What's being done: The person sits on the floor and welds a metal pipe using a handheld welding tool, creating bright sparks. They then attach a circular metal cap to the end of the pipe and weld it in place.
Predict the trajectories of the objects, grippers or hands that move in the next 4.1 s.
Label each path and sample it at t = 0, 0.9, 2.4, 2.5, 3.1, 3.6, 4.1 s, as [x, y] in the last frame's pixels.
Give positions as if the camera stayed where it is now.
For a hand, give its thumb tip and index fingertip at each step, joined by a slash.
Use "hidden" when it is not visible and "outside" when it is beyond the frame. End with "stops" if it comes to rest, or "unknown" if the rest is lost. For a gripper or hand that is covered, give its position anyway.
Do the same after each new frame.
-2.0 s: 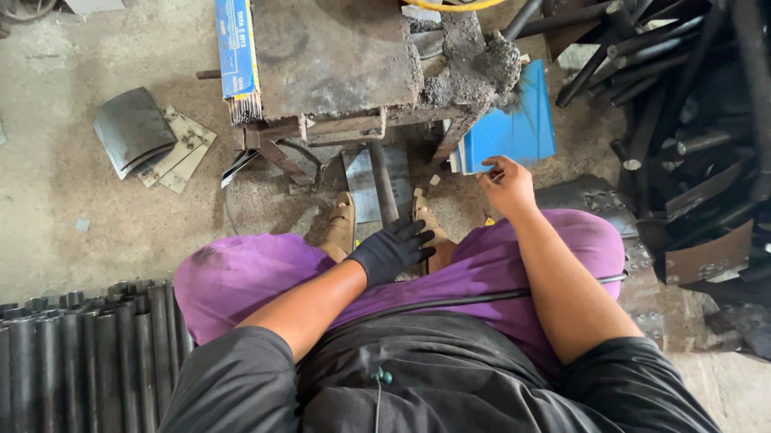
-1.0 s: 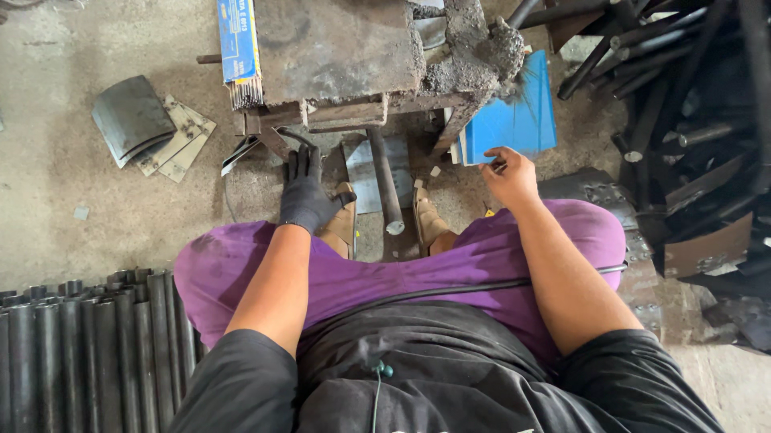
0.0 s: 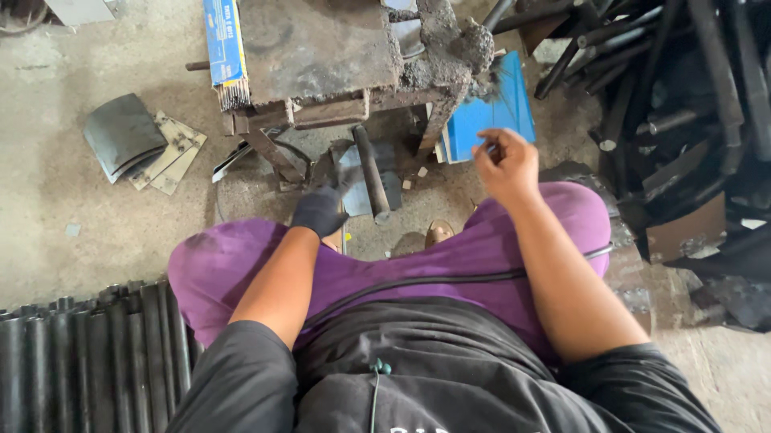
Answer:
metal pipe with attached square plate: [370, 172] [370, 172] hidden [456, 126] [366, 46] [351, 54] [361, 36]
right hand: [478, 149]/[481, 138] [472, 164]/[475, 154] [543, 135]/[542, 135] [535, 137]/[534, 136] [519, 145]/[522, 142] [497, 151]/[502, 145] [495, 103]/[497, 94]

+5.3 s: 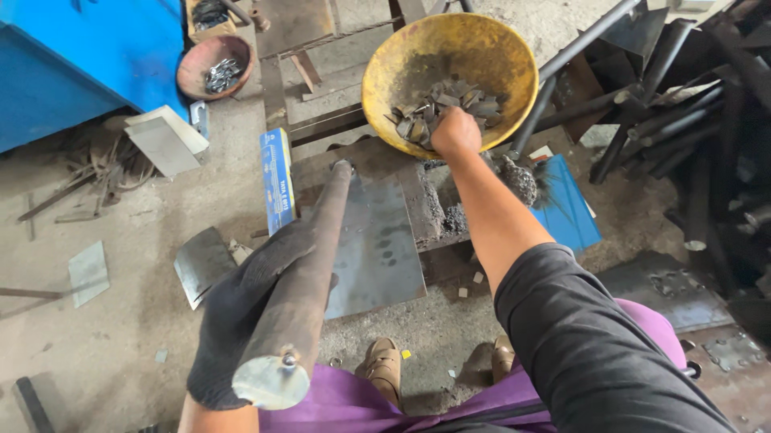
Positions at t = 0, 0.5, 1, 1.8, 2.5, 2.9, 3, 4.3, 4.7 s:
metal pipe with attached square plate: [316, 259] [329, 269] [329, 269] [329, 269] [329, 269] [329, 269] [329, 269] [352, 225] [351, 224]
small flat metal piece: hidden [460, 145] [437, 328] [405, 323] [406, 317] [382, 282] [375, 265] hidden hidden
black welding electrode holder with cable: hidden hidden hidden hidden [716, 341] [737, 177] [684, 166] hidden [420, 192]
left hand: [304, 276]/[312, 240] [324, 293]/[300, 259] [430, 344]/[431, 332] [405, 336]/[409, 332] [408, 332]/[411, 327] [387, 295]/[389, 293] [380, 279]/[381, 279] [341, 193]/[337, 193] [343, 193]/[339, 193]
right hand: [441, 124]/[439, 123] [449, 159]/[450, 153] [436, 316]/[432, 308] [600, 291]/[623, 266] [690, 342]/[672, 331] outside/[744, 160] outside/[673, 158] [452, 212]/[427, 205] [446, 212]/[423, 207]

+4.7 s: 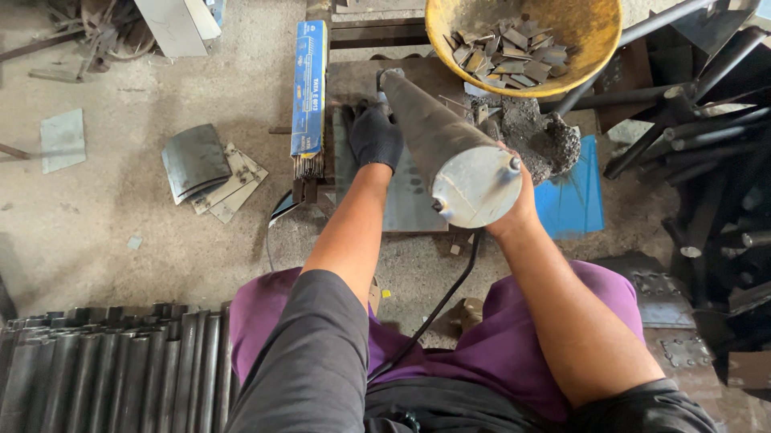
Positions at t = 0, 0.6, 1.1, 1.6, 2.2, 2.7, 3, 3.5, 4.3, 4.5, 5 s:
metal pipe with attached square plate: [424, 132] [413, 140] [355, 149] [319, 155] [309, 154] [308, 153] [304, 155] [296, 156] [295, 155] [296, 155] [287, 153]
black welding electrode holder with cable: [484, 124] [485, 151] [470, 145] [447, 141] [435, 139] [434, 137] [433, 137] [434, 126] [433, 135] [435, 135] [457, 119]
right hand: [505, 151]/[481, 141] [497, 144]/[479, 155] [479, 136]/[467, 152] [453, 124]/[441, 131] [443, 123]/[431, 131] [443, 123]/[432, 131] [442, 124]/[428, 132] [422, 131]/[437, 125] [439, 125]/[428, 131] [440, 124]/[429, 131] [463, 115]/[452, 118]

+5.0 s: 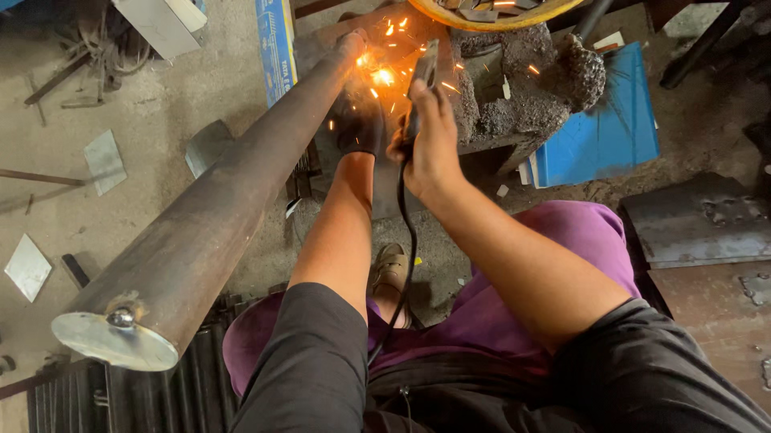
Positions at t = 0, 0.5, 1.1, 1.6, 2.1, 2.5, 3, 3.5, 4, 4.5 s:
metal pipe with attached square plate: [265, 156] [285, 146] [423, 68] [380, 92] [316, 117] [281, 144] [291, 141] stops
small flat metal piece: hidden [371, 69] [375, 71] [368, 77] [358, 86] [343, 98] hidden hidden hidden hidden
black welding electrode holder with cable: [418, 90] [458, 94] [524, 124] [517, 91] [432, 97] [409, 106] stops
left hand: [366, 90]/[360, 91] [371, 86]/[362, 86] [373, 93]/[331, 70] [353, 80]/[310, 38] [336, 108]/[326, 52] [330, 134]/[312, 84] [335, 148]/[281, 99] [329, 145]/[285, 99] [331, 143]/[289, 97] [333, 140]/[291, 91]
right hand: [422, 85]/[415, 89] [472, 79]/[458, 100] [535, 88]/[535, 83] [513, 85]/[522, 72] [411, 134]/[447, 91] [387, 149]/[423, 99] [387, 144]/[422, 99] [389, 142]/[418, 101] stops

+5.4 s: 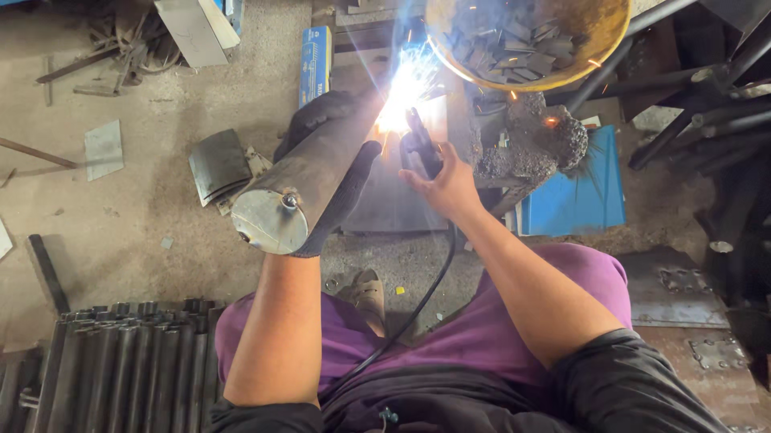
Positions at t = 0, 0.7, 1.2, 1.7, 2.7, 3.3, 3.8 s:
metal pipe with attached square plate: [335, 149] [334, 148] [334, 149] [334, 147] [351, 142] [452, 89] [487, 65]
black welding electrode holder with cable: [423, 146] [421, 147] [421, 147] [423, 150] [444, 132] [431, 162] [405, 158]
left hand: [356, 163]/[324, 146] [365, 154]/[335, 141] [366, 150]/[347, 146] [370, 143]/[359, 130] [375, 115]/[377, 92] [368, 205]/[367, 214] [399, 202]/[401, 209]
right hand: [402, 174]/[433, 147] [402, 176]/[432, 148] [404, 177]/[431, 147] [404, 177]/[433, 147] [427, 154]/[453, 130] [445, 184]/[443, 162] [421, 179]/[413, 160]

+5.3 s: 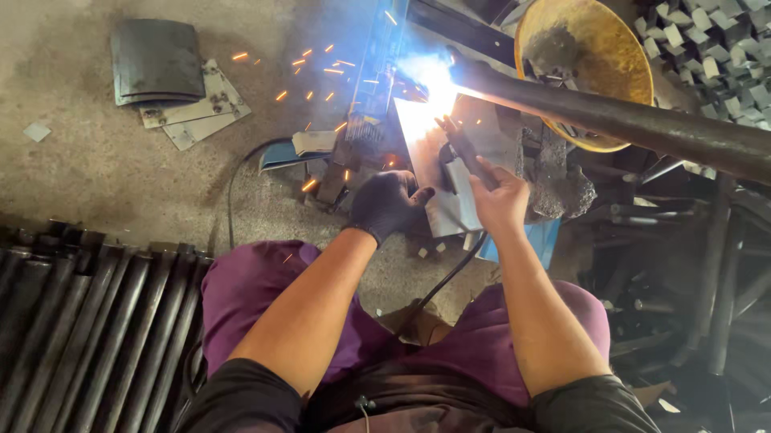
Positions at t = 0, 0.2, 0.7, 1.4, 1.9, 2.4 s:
metal pipe with attached square plate: [554, 108] [555, 110] [562, 104] [583, 108] stops
black welding electrode holder with cable: [464, 154] [463, 156] [468, 157] [478, 162] stops
right hand: [473, 177]/[481, 156] [472, 179]/[478, 160] [481, 175]/[486, 159] [483, 180]/[490, 163] [487, 181]/[493, 164] [489, 183]/[495, 165]

